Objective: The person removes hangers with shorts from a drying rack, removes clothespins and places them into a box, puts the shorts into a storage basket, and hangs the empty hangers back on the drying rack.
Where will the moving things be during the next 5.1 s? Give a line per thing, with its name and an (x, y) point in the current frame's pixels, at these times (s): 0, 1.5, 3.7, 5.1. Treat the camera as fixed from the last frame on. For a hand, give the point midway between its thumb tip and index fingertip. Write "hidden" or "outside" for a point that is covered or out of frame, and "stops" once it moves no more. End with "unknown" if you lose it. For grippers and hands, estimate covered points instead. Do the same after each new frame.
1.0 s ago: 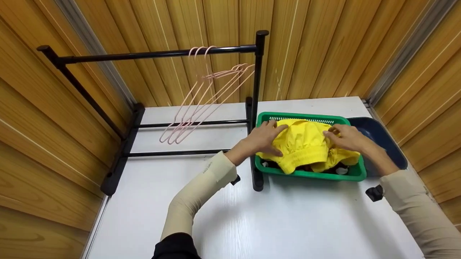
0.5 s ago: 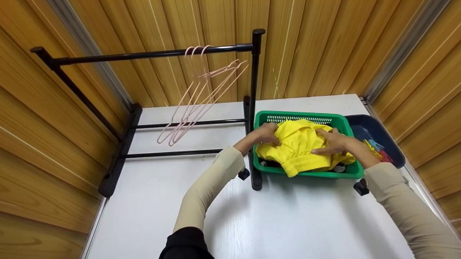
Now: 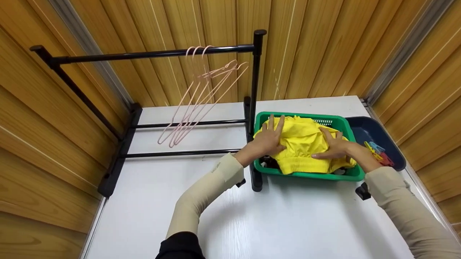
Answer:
left hand: (291, 133) (288, 143) (287, 141) (285, 146)
right hand: (321, 143) (306, 153) (343, 140) (323, 138)

